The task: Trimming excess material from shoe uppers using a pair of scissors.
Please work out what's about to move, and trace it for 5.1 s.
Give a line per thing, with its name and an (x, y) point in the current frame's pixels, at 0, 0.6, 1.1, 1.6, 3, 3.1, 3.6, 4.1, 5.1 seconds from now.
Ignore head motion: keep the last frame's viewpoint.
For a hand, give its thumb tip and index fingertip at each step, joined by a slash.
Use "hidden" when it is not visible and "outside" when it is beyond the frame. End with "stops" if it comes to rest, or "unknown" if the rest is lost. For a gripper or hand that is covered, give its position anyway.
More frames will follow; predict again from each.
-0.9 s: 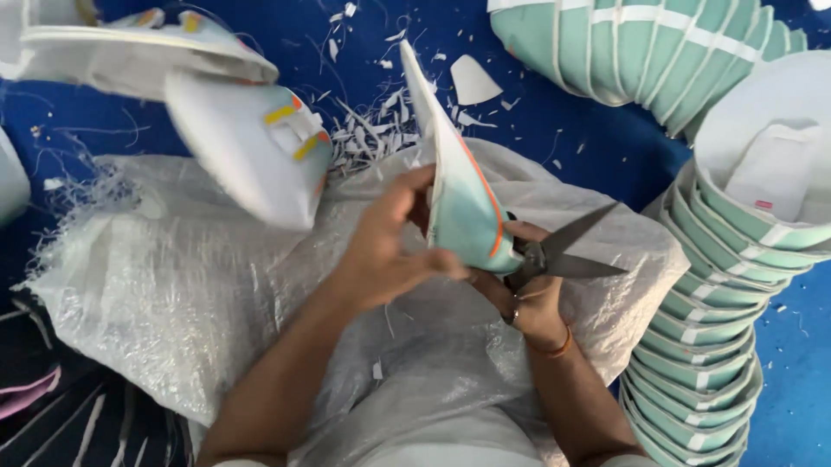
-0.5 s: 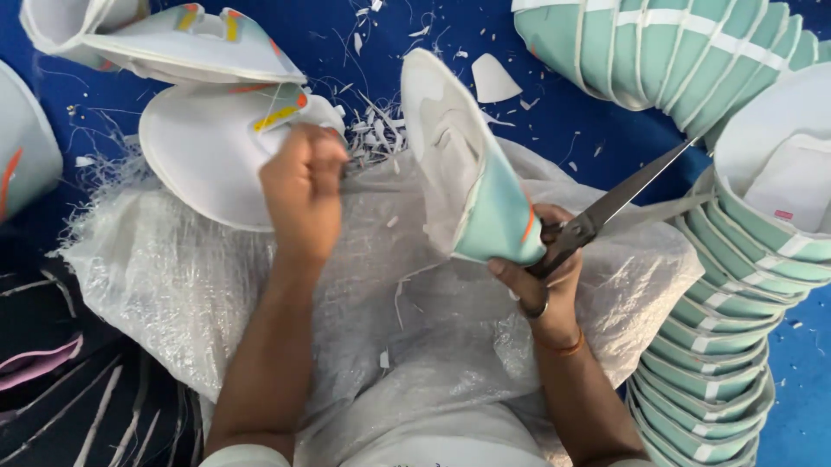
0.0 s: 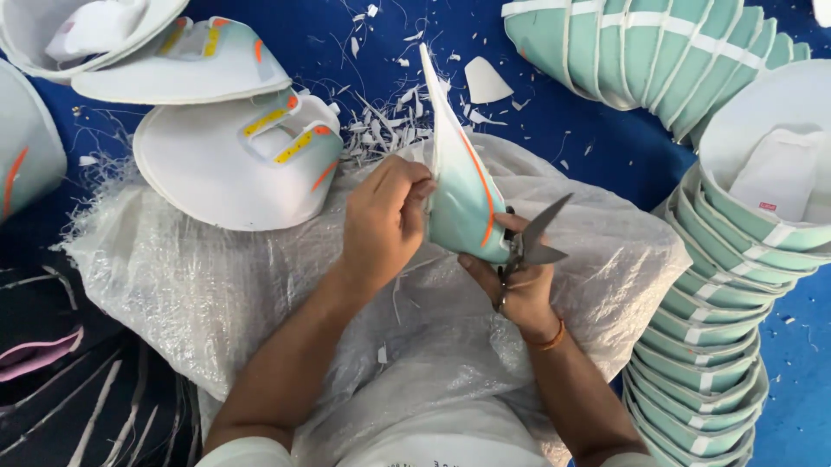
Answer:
mint and white shoe upper with orange stripe: (460, 182) (470, 178) (467, 178) (490, 146) (445, 152) (510, 139) (454, 167) (449, 180) (449, 180)
large metal scissors: (525, 246) (543, 233) (539, 242) (624, 189) (576, 180) (613, 176) (567, 206) (560, 199) (560, 206)
left hand: (432, 183)/(426, 179) (448, 194)/(441, 185) (438, 198)/(433, 193) (398, 211)/(409, 222) (471, 245)/(462, 237) (467, 259)/(462, 250) (437, 185)/(440, 185) (460, 227)/(423, 229) (422, 183)/(419, 196)
right hand: (465, 260)/(498, 218) (473, 251)/(506, 207) (471, 255)/(505, 213) (522, 242)/(549, 182) (518, 210)/(537, 165) (544, 190)/(552, 154) (482, 239)/(512, 194) (482, 234)/(511, 195) (482, 237)/(514, 202)

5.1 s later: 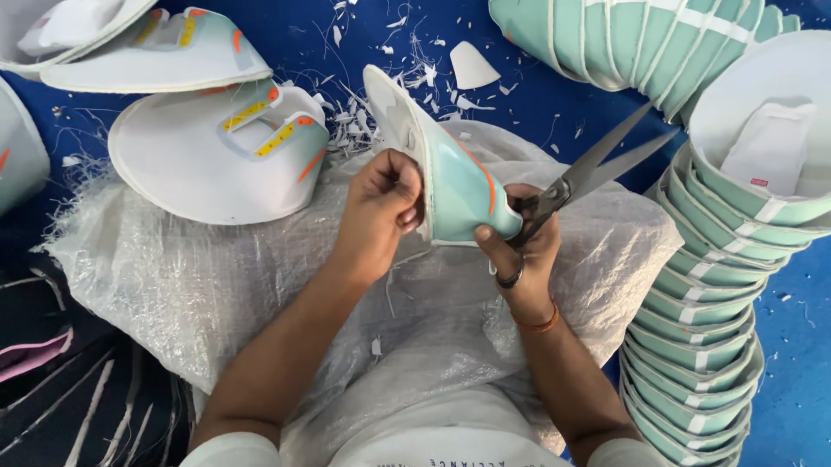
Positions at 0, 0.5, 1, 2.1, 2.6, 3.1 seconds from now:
mint and white shoe upper with orange stripe: (444, 169) (469, 148) (451, 156) (461, 164) (447, 138) (448, 137)
large metal scissors: (558, 193) (601, 168) (578, 174) (590, 210) (472, 282) (479, 273)
left hand: (417, 172)/(414, 185) (394, 150)/(386, 140) (438, 164)/(435, 178) (470, 189)/(465, 186) (442, 171)/(440, 175) (440, 171)/(440, 176)
right hand: (479, 227)/(511, 190) (520, 205)/(540, 171) (500, 218)/(524, 179) (538, 232)/(569, 202) (496, 337)/(443, 298) (512, 314)/(452, 292)

